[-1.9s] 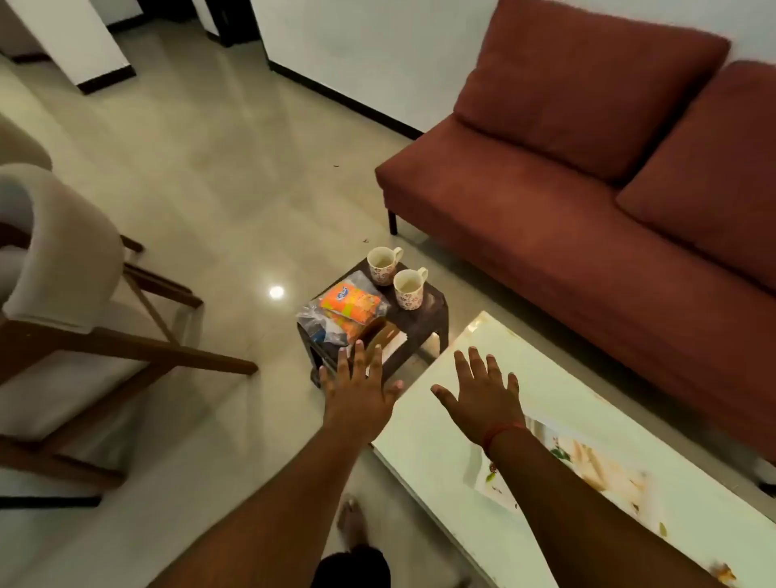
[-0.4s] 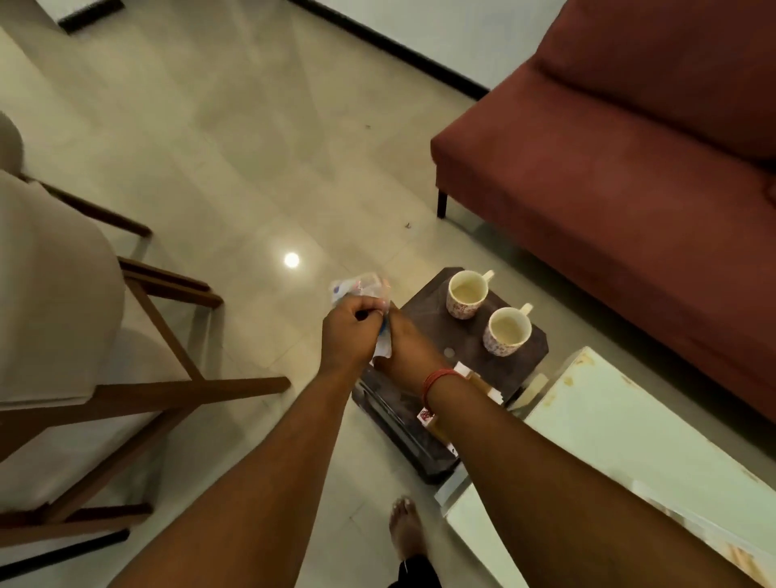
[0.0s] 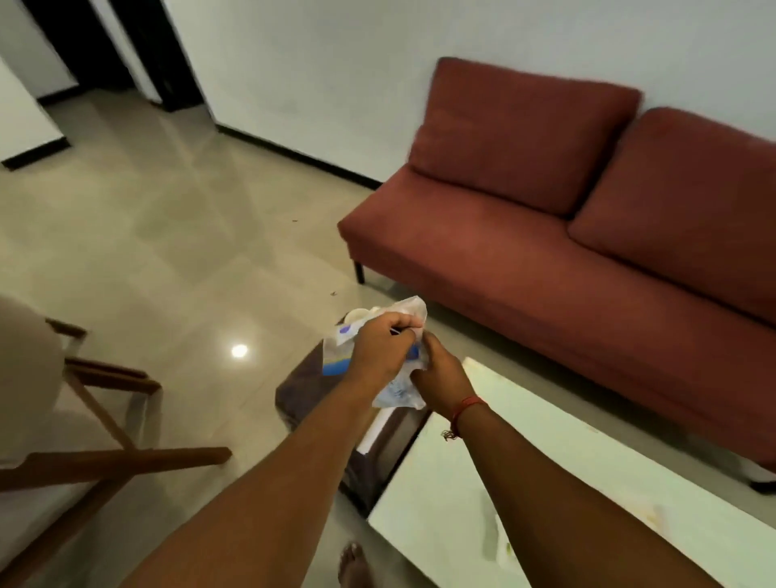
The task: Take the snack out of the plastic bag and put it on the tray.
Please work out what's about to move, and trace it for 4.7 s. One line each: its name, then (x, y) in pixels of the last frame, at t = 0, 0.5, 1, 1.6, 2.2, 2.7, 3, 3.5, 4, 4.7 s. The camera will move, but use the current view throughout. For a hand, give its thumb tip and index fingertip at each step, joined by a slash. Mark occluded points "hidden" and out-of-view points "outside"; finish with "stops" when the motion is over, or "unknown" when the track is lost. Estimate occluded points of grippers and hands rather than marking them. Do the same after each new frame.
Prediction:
clear zip bag with blue seal: (378, 352) outside (708, 510) (689, 468) outside outside outside (731, 507) outside (683, 519)
orange Kurkure snack packet: hidden hidden (658, 515) hidden hidden hidden hidden (649, 488) (658, 506) (710, 513)
left hand: (411, 332)/(423, 325) (684, 414)/(711, 413) (655, 410)/(647, 396) (673, 473)/(674, 480) (752, 498)/(762, 503) (748, 493)/(763, 501) (740, 478)/(761, 492) (619, 421)/(611, 418) (675, 446)/(665, 440) (618, 451)/(602, 448)
right hand: (420, 372)/(408, 338) (767, 493)/(739, 466) (714, 487)/(705, 495) (687, 503)/(670, 488) outside/(767, 518) outside/(773, 522) (771, 501)/(765, 510) outside (661, 528)/(658, 509) (726, 527)/(728, 526)

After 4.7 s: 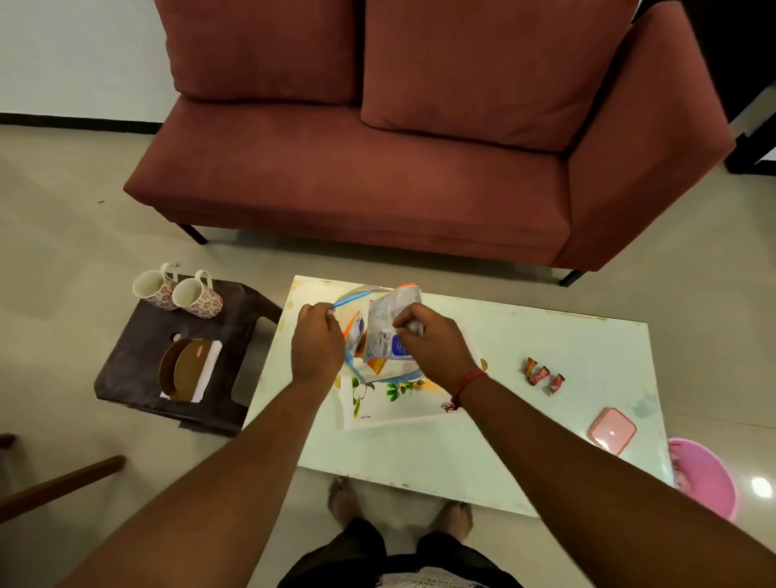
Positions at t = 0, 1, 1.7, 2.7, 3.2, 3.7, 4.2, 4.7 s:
clear zip bag with blue seal: (370, 337) (334, 378) (401, 371) (346, 368) (321, 371) (346, 369) (423, 368) (364, 362)
orange Kurkure snack packet: (392, 324) (421, 382) hidden (415, 385) stops
orange Kurkure snack packet: hidden (344, 382) (399, 372) (424, 345) (414, 368) (428, 355) stops
orange Kurkure snack packet: hidden (318, 381) (376, 369) (349, 392) (323, 393) (340, 384) (397, 371) (392, 346)
left hand: (326, 306)/(327, 308) (285, 361)/(288, 361) (346, 349)/(353, 344) (292, 365)/(295, 366) (268, 359)/(274, 361) (305, 349)/(309, 350) (362, 345)/(367, 341) (319, 355)/(323, 355)
right hand: (404, 329)/(397, 328) (427, 405)/(427, 394) (401, 397)/(403, 390) (460, 342)/(453, 336) (417, 373)/(412, 363) (382, 359)/(376, 354) (405, 376)/(406, 369) (410, 335)/(411, 337)

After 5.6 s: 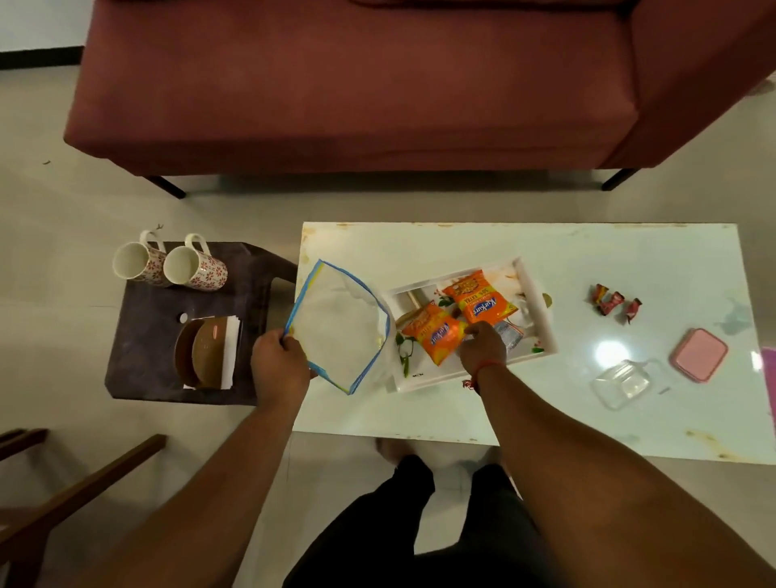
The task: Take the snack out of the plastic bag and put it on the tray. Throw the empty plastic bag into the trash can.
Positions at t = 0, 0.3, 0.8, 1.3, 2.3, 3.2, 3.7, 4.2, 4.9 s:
clear zip bag with blue seal: (339, 327) (389, 319) (508, 311) (514, 312) (554, 347) (539, 299) (548, 276) (536, 304) (566, 286)
orange Kurkure snack packet: (433, 332) (443, 347) stops
left hand: (284, 335)/(292, 334) (326, 317)/(332, 317) (485, 325)/(480, 305) (494, 303)/(486, 309) (420, 286)/(436, 291) (457, 267)/(440, 299) (443, 283)/(435, 229) (452, 274)/(434, 271) (542, 262)/(517, 262)
right hand: (470, 346)/(466, 333) (465, 312)/(463, 317) (533, 308)/(511, 292) (528, 370)/(519, 328) (677, 308)/(664, 304) (637, 299)/(642, 277) (650, 285)/(682, 208) (638, 286)/(638, 270) (600, 248)/(595, 234)

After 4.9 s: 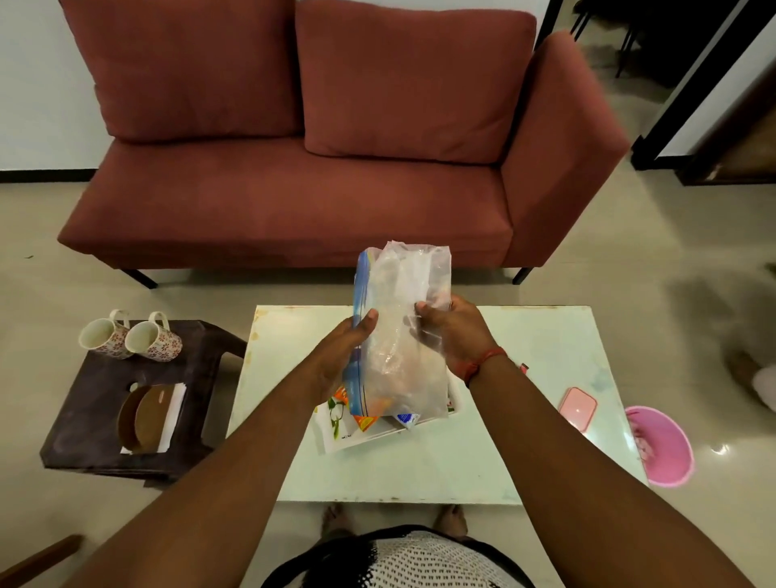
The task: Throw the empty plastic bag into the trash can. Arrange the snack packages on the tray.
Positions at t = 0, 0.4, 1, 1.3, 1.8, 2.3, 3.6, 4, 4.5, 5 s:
clear zip bag with blue seal: (401, 330) (403, 336) (391, 351) (391, 356) (398, 355) (406, 352) (501, 390) (620, 398) (654, 438) (640, 443)
left hand: (377, 312)/(378, 317) (386, 320)/(376, 312) (348, 329)/(363, 324) (343, 321)/(358, 329) (386, 349)/(362, 309) (386, 355)/(377, 329) (521, 390)/(521, 367) (674, 356)/(678, 368) (643, 415)/(614, 384) (644, 426)/(615, 390)
right hand: (416, 305)/(416, 297) (411, 312)/(422, 295) (429, 327)/(415, 317) (412, 328)/(402, 324) (424, 346)/(423, 302) (434, 348)/(420, 330) (532, 404)/(526, 348) (663, 414)/(639, 384) (674, 436)/(684, 421) (653, 444)/(677, 430)

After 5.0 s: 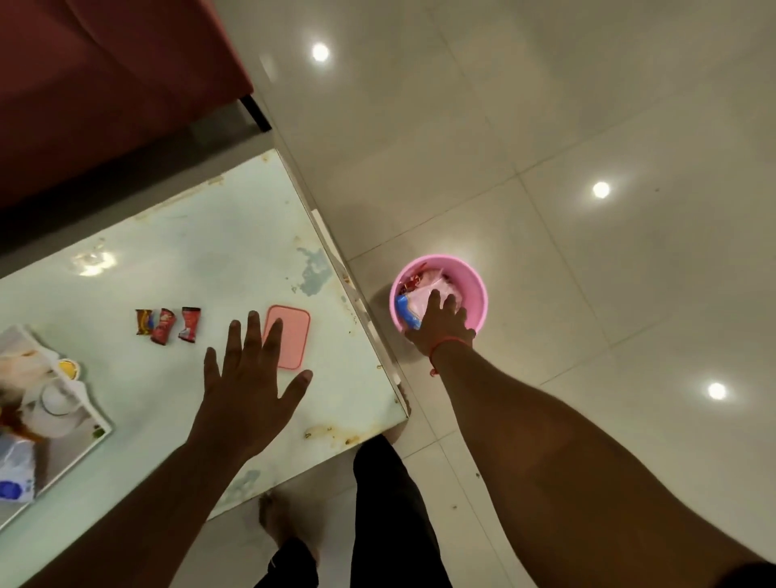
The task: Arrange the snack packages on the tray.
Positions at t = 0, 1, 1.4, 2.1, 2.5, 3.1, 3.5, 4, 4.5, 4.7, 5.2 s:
orange Kurkure snack packet: (15, 470) (15, 470) (15, 470) (15, 470) (15, 470) (15, 470) (15, 470) (15, 470) (5, 482) (1, 488) outside
orange Kurkure snack packet: outside outside outside outside (0, 377) (6, 362) (9, 395) outside stops
left hand: (306, 370)/(272, 318) outside outside outside outside (2, 416)/outside outside (23, 430)/(8, 393) outside outside/(2, 428) (22, 446)/(8, 448)
right hand: (406, 330)/(439, 291) outside outside outside outside/(15, 351) (1, 324)/(27, 312) (42, 438)/(70, 418) (26, 343)/(37, 328) (30, 460)/(51, 444) (31, 487)/(33, 478) (33, 463)/(19, 449)

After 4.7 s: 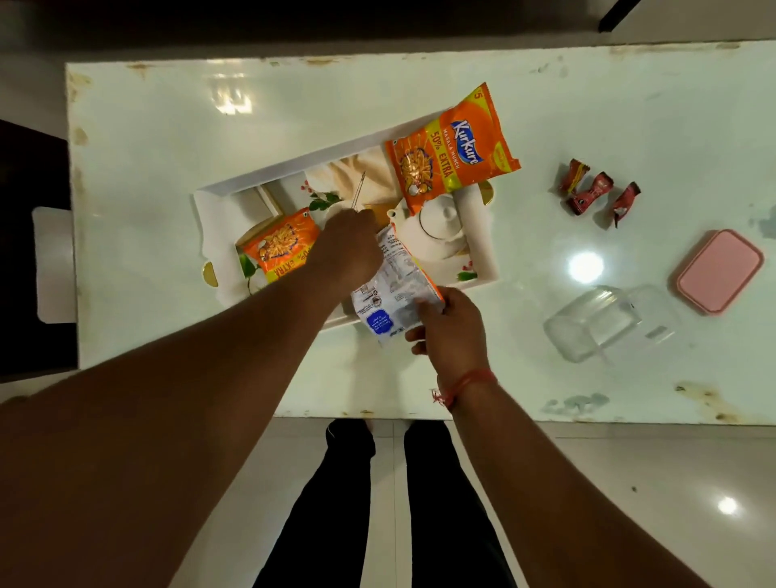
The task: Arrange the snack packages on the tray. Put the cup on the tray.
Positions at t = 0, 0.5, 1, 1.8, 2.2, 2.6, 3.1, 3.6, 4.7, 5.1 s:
orange Kurkure snack packet: (395, 286) (461, 251) (465, 246) (473, 237) (442, 255) (442, 255) (442, 255) (442, 255) hidden hidden
orange Kurkure snack packet: (284, 247) (284, 247) (284, 247) (284, 247) (309, 269) (321, 256) (406, 201) (424, 203) hidden hidden
left hand: (366, 233)/(371, 222) (407, 252)/(395, 246) (406, 274)/(410, 263) (405, 265)/(408, 257) (282, 230)/(290, 218) (268, 250)/(269, 234) (380, 250)/(380, 219) (388, 242)/(396, 206) outside outside
right hand: (423, 301)/(420, 292) (489, 279)/(478, 256) (518, 223)/(520, 207) (535, 217)/(554, 201) (357, 285)/(371, 269) (325, 280)/(334, 267) (448, 189)/(444, 177) (471, 188)/(482, 161) outside outside

